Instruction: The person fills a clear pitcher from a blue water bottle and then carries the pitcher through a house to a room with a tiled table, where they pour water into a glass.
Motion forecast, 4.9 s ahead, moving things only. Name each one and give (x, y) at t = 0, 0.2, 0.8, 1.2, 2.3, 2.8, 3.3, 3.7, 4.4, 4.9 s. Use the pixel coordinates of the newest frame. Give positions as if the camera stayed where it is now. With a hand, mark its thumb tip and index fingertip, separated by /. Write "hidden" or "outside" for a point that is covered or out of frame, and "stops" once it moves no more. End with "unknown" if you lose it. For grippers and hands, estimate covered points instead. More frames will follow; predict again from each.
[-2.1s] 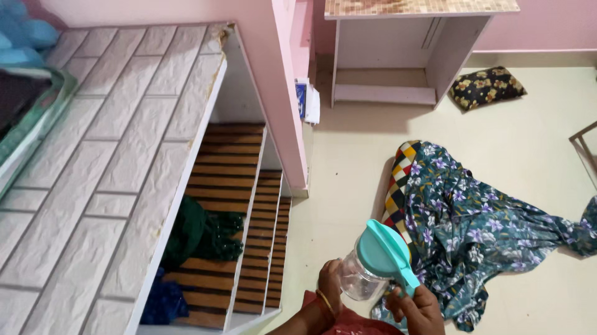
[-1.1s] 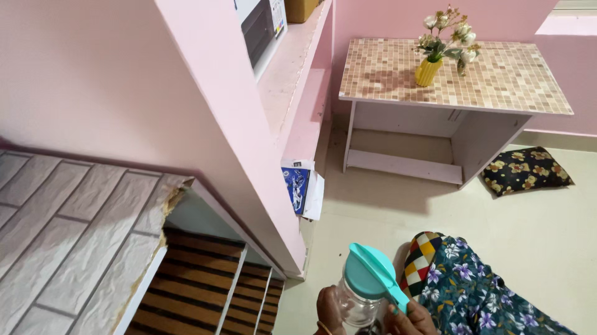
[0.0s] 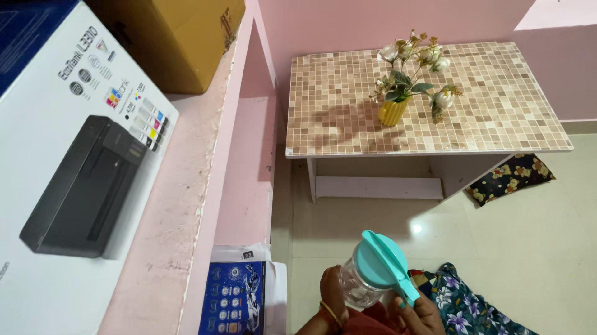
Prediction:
clear pitcher with teal lid and handle: (372, 273) (381, 257) (441, 177) (439, 167) (427, 97) (426, 92) (431, 88) stops
left hand: (336, 266)/(342, 268) (347, 252)/(354, 254) (402, 192)/(404, 191) (403, 182)/(406, 182) (409, 144)/(421, 153) (418, 152)/(428, 158) (423, 163)/(429, 168) (425, 172)/(435, 179) (436, 182)/(440, 192) (436, 178)/(441, 184)
right hand: (400, 301)/(394, 283) (409, 274)/(402, 265) (477, 173)/(471, 182) (471, 157)/(467, 163) (453, 91)/(449, 100) (447, 86)/(443, 93) (445, 79)/(444, 86) (444, 76)/(445, 82) (443, 70)/(446, 75) (441, 68)/(445, 72)

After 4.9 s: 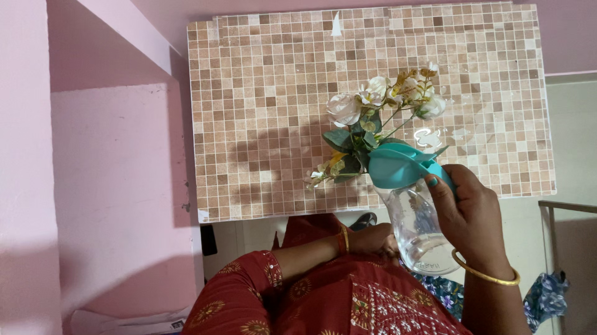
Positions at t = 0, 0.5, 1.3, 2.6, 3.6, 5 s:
left hand: (396, 249)/(401, 258) (391, 249)/(408, 256) (406, 248)/(420, 251) (407, 247)/(417, 258) (403, 258)/(411, 264) (397, 248)/(413, 255)
right hand: (431, 178)/(436, 178) (430, 172)/(436, 174) (431, 166)/(438, 171) (430, 165)/(438, 169) (430, 167)/(438, 171) (426, 164)/(435, 169)

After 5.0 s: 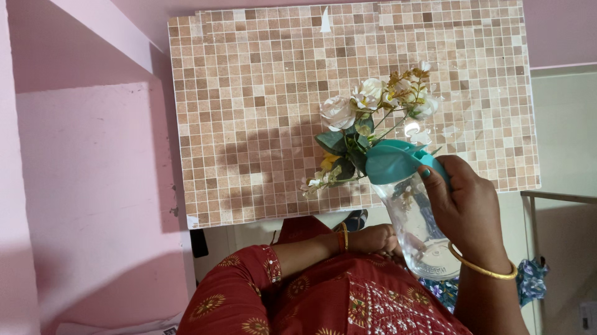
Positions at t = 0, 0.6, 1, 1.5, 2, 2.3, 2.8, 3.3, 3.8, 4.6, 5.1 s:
clear pitcher with teal lid and handle: (409, 206) (408, 206) (408, 207) (406, 207) (407, 208) (407, 207) (407, 208) (407, 209) (407, 211) (408, 214) (407, 218)
left hand: (390, 246)/(406, 253) (395, 251)/(402, 257) (394, 248)/(387, 256) (391, 249)/(399, 257) (394, 246)/(409, 251) (397, 248)/(396, 254) (397, 245)/(406, 254) (388, 249)/(396, 255) (395, 251)/(405, 257) (392, 253)/(385, 261) (392, 255)/(398, 263)
right hand: (422, 168)/(431, 173) (420, 169)/(431, 173) (421, 169)/(432, 173) (419, 168)/(431, 170) (419, 168)/(432, 172) (420, 168)/(432, 174) (422, 171)/(433, 174) (421, 172)/(434, 177) (422, 174)/(432, 178) (427, 181)/(437, 182) (425, 185)/(435, 187)

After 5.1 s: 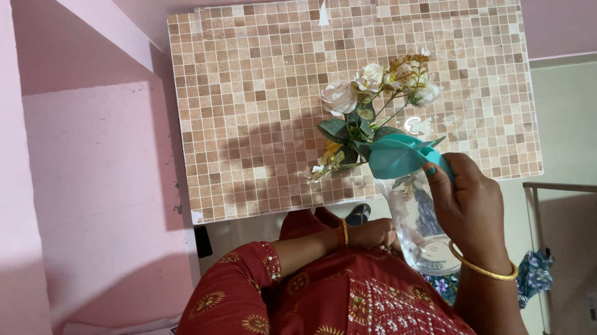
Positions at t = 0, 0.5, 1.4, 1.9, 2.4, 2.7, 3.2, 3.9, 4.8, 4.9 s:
clear pitcher with teal lid and handle: (411, 200) (411, 202) (412, 205) (415, 208) (409, 208) (413, 212) (415, 225) (411, 253) outside outside
left hand: (396, 244)/(404, 252) (397, 243)/(398, 251) (393, 247)/(397, 253) (393, 250)/(398, 256) (389, 245)/(395, 252) (384, 236)/(397, 234) (380, 219)/(389, 231) (392, 248)/(399, 240) (411, 328)/(415, 318) outside/(418, 327)
right hand: (428, 165)/(439, 168) (429, 168)/(439, 169) (433, 175)/(442, 174) (436, 178)/(446, 178) (433, 183)/(442, 181) (450, 202)/(451, 202) (456, 251)/(454, 245) (443, 308)/(430, 300) outside outside

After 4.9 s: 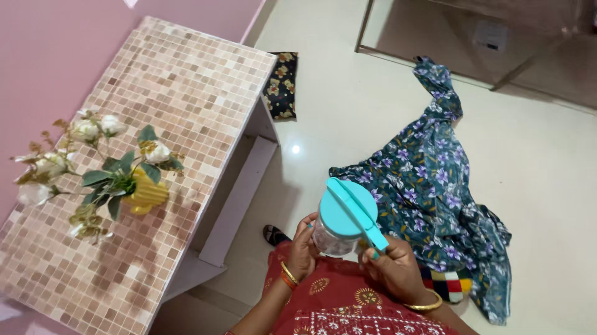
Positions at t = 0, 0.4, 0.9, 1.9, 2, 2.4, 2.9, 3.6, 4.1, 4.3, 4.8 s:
clear pitcher with teal lid and handle: (343, 220) (357, 212) (357, 210) (396, 267) (400, 277) (430, 310) outside outside outside outside outside
left hand: (310, 223)/(317, 213) (322, 209)/(329, 203) (325, 196)/(334, 194) (365, 239)/(375, 241) (371, 247)/(381, 250) (404, 279)/(406, 285) (436, 310)/(439, 320) (455, 322)/(461, 334) outside outside outside
right hand: (372, 249)/(366, 256) (383, 245)/(375, 254) (370, 243)/(359, 246) (410, 313)/(401, 299) (422, 325)/(415, 309) outside outside outside outside outside outside

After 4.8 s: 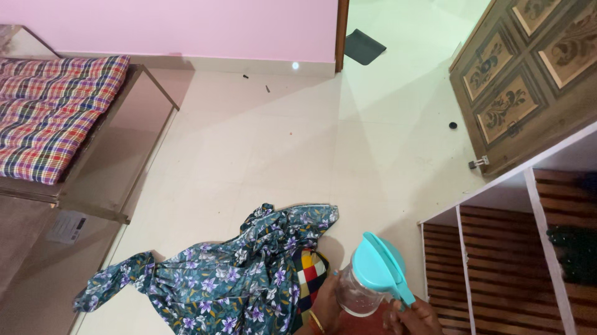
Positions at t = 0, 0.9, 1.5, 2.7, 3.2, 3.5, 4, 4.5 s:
clear pitcher with teal lid and handle: (370, 276) (425, 187) (423, 133) (381, 96) (382, 77) (388, 72) (395, 65) (405, 65)
left hand: (335, 271)/(352, 270) (395, 189)/(408, 189) (404, 138)/(404, 136) (355, 107)/(361, 110) (359, 88)/(365, 92) (366, 83)/(370, 88) (373, 76)/(379, 79) (381, 78)/(387, 81)
right hand: (398, 301)/(390, 302) (452, 201)/(449, 210) (447, 147)/(441, 154) (400, 92)/(401, 101) (403, 71)/(405, 80) (411, 66)/(413, 74) (418, 60)/(421, 69) (429, 58)/(432, 65)

